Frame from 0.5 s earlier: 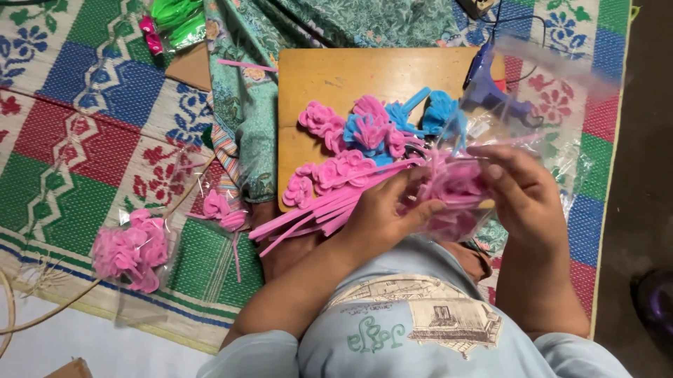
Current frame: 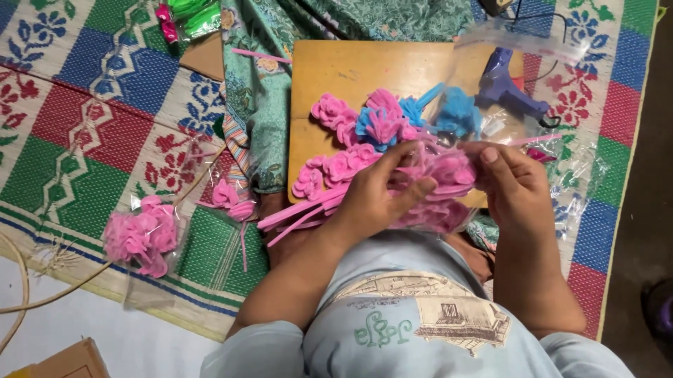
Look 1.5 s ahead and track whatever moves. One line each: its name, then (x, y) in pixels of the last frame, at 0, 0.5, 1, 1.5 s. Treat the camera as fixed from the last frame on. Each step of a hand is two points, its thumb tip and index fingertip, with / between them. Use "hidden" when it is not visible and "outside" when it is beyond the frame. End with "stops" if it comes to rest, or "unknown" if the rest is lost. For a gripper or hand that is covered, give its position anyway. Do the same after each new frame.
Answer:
clear plastic bag of pink pipe-cleaner petals: (466, 155) (526, 200) (511, 202) (420, 146)
pink pipe-cleaner petal: (383, 101) (383, 101) (402, 91) (470, 72)
left hand: (429, 189)/(425, 146) (458, 223)/(459, 196) (443, 226)/(442, 205) (394, 177)/(387, 161)
right hand: (491, 154)/(468, 149) (506, 114)/(501, 111) (413, 100)/(411, 92) (467, 87)/(482, 64)

